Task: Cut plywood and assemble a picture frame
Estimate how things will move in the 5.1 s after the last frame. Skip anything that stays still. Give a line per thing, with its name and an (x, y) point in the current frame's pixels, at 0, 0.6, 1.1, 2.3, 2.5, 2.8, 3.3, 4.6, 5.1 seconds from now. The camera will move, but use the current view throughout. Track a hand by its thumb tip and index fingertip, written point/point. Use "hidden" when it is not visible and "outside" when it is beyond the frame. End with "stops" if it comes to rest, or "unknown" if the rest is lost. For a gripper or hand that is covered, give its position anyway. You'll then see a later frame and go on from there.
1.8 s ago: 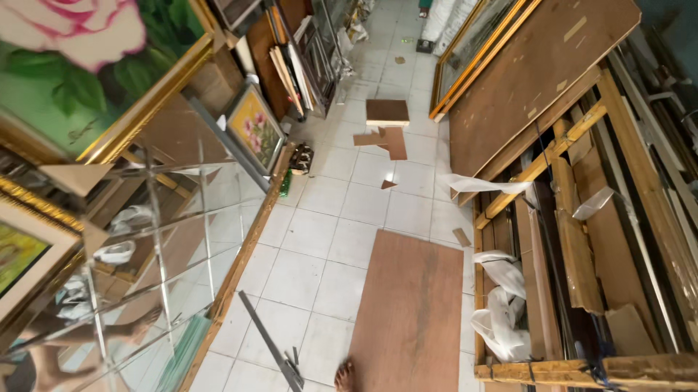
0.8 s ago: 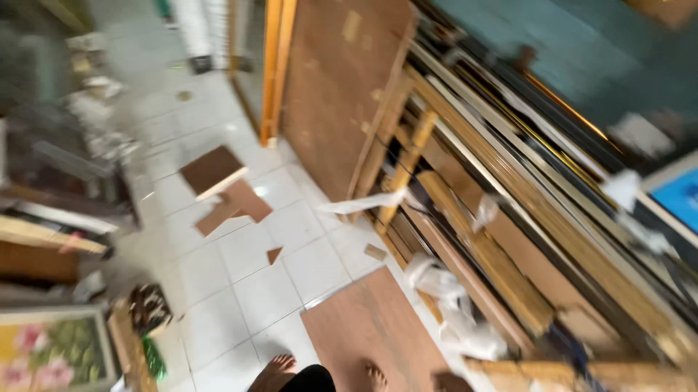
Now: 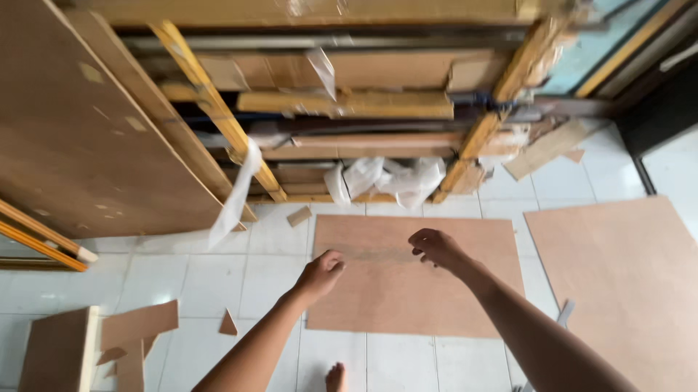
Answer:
long steel ruler: (564, 316) (564, 316) (564, 316) outside outside outside (492, 366) (432, 316) (438, 314)
left hand: (346, 265)/(345, 258) (412, 293)/(414, 284) (430, 295)/(434, 281) (457, 315)/(470, 300) (457, 314)/(471, 300) (458, 315)/(473, 302) (456, 302)/(481, 298) (393, 300)/(403, 287) (466, 378)/(487, 366)
right hand: (411, 244)/(409, 243) (433, 289)/(434, 285) (476, 334)/(482, 325) outside (514, 391)/outside outside (505, 346)/(505, 359) (438, 320)/(443, 306) outside

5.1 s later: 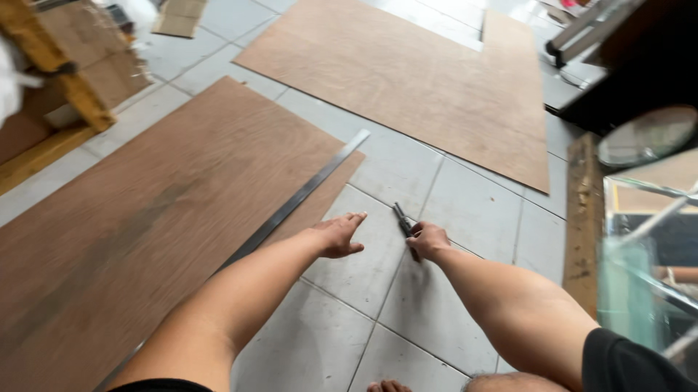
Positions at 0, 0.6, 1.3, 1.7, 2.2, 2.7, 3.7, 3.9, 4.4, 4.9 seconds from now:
long steel ruler: (262, 234) (278, 217) (297, 193) (273, 114) (1, 102) (185, 266) (200, 291) stops
black pen with pale cap: (408, 237) (410, 234) (362, 209) (294, 131) (194, 220) (79, 322) (59, 365) (55, 372) outside outside
left hand: (367, 253)/(368, 217) (292, 228)/(291, 197) (311, 201)/(310, 184) (285, 87)/(278, 89) outside outside outside outside (120, 341)/(146, 359) outside
right hand: (400, 245)/(405, 235) (396, 236)/(397, 229) (362, 190)/(359, 197) (260, 70)/(272, 81) outside (173, 306)/(150, 296) (221, 296)/(198, 288) (170, 295)/(165, 283) (120, 349)/(80, 360) (191, 332)/(174, 316)

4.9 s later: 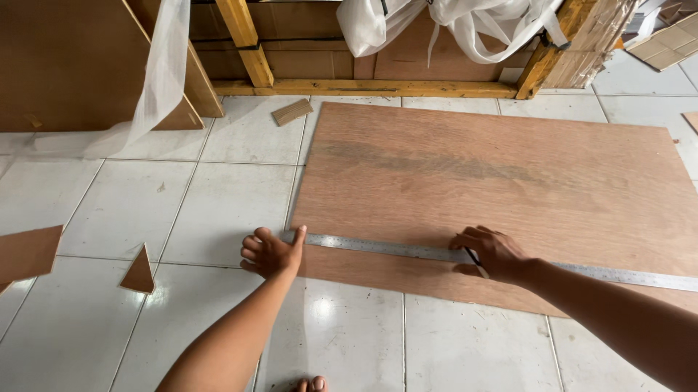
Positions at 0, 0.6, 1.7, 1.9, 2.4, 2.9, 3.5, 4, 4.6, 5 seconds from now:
long steel ruler: (485, 260) (506, 266) (501, 262) (506, 263) (498, 263) stops
black pen with pale cap: (474, 260) (505, 270) (498, 236) (475, 236) (465, 230) (434, 230) (432, 231) (432, 232) (433, 231) (475, 247)
left hand: (306, 227)/(269, 236) (310, 227)/(283, 234) stops
right hand: (450, 274)/(452, 253) (488, 280)/(483, 260) (476, 240)/(467, 237) (455, 241)/(447, 238) (443, 238)/(437, 233) (411, 238)/(407, 238) (413, 245)/(409, 242) (414, 246)/(409, 243) (414, 243)/(410, 241) (453, 272)/(459, 255)

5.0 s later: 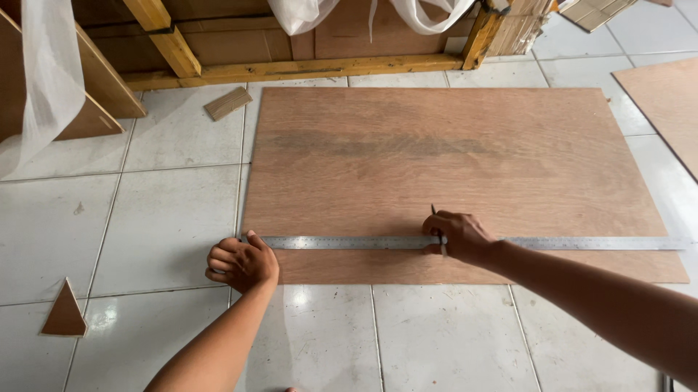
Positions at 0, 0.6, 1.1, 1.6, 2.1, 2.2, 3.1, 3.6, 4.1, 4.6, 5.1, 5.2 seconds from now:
rectangular plywood sheet: (445, 177) (443, 187) (428, 240) (421, 235) (421, 235) (421, 235) (421, 235) (421, 235) (421, 235) (421, 235) (421, 235) (422, 242)
long steel ruler: (460, 243) (466, 193) (440, 193) (421, 183) (422, 182) (421, 183) (420, 185) (421, 184) (420, 183) (418, 183) (469, 226) (483, 226)
black pen with pale cap: (438, 230) (438, 183) (411, 193) (398, 181) (397, 186) (397, 186) (362, 174) (361, 174) (361, 173) (411, 180) (449, 214) (459, 212)
left hand: (249, 236)/(235, 247) (340, 239)/(331, 211) (328, 338)/(322, 297) (230, 223)/(193, 233) (237, 202)/(206, 218) (237, 202)/(206, 218) (238, 203)/(208, 220) (238, 202)/(207, 219) (238, 200)/(208, 217) (342, 252)/(338, 217) (352, 252)/(331, 225) (367, 260)/(345, 225)
right hand: (420, 258)/(424, 240) (416, 193)/(416, 178) (399, 208)/(392, 200) (382, 196)/(368, 182) (372, 199)/(367, 182) (371, 199)/(368, 180) (338, 172)/(342, 185) (337, 173)/(342, 186) (335, 173)/(340, 186) (394, 201)/(389, 183) (439, 237)/(442, 225) (450, 237)/(452, 226)

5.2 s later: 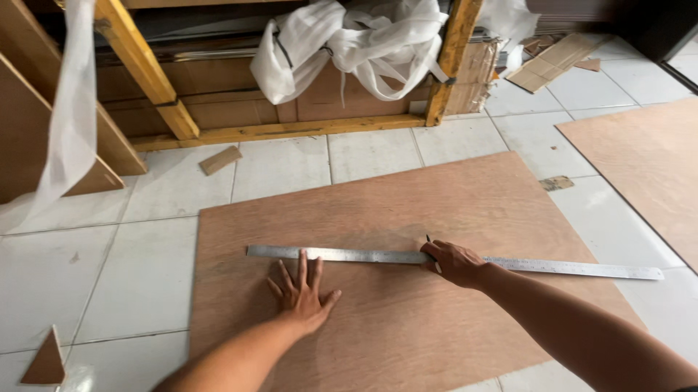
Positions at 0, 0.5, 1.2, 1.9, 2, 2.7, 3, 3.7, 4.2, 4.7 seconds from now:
rectangular plywood sheet: (398, 278) (485, 268) (584, 266) (567, 259) stops
long steel ruler: (453, 260) (544, 275) (534, 275) (525, 286) (530, 289) (522, 298) stops
black pen with pale cap: (433, 249) (526, 254) (558, 265) (594, 274) stops
metal utility knife: hidden outside outside outside outside outside outside outside outside (562, 344)
small cutter blade: hidden outside outside outside outside outside outside (594, 350) (561, 309) (533, 279)
left hand: (342, 293)/(323, 262) (455, 280)/(433, 251) (539, 259)/(510, 242) (593, 385)/(615, 358) outside outside outside (607, 354)/(608, 339) (565, 306)/(558, 294) (545, 276)/(534, 264)
right hand: (419, 270)/(422, 261) (500, 262)/(511, 258) (525, 258)/(536, 254) outside outside outside outside outside outside (556, 349)/(543, 333)

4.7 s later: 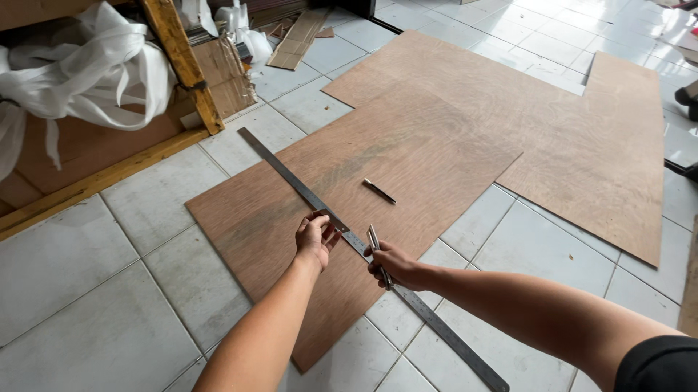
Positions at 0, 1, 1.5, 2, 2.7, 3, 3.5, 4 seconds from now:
metal utility knife: (378, 256) (347, 228) (337, 235) (355, 223) (355, 219) (353, 202) (354, 190) (353, 199)
small cutter blade: (333, 222) (297, 226) (302, 221) hidden hidden hidden hidden hidden
left hand: (334, 216)/(324, 212) (291, 224)/(280, 225) (313, 223)/(302, 221) (326, 223)/(321, 229) (351, 263)/(337, 247) (356, 243)/(336, 237) (351, 232)/(326, 217) (319, 227)/(307, 211)
right hand: (371, 264)/(362, 257) (359, 237)/(364, 233) (351, 254)/(339, 250) (356, 233)/(344, 231) (351, 226)/(345, 228) (347, 217)/(349, 218) (358, 196)/(364, 202) (352, 203)/(362, 202)

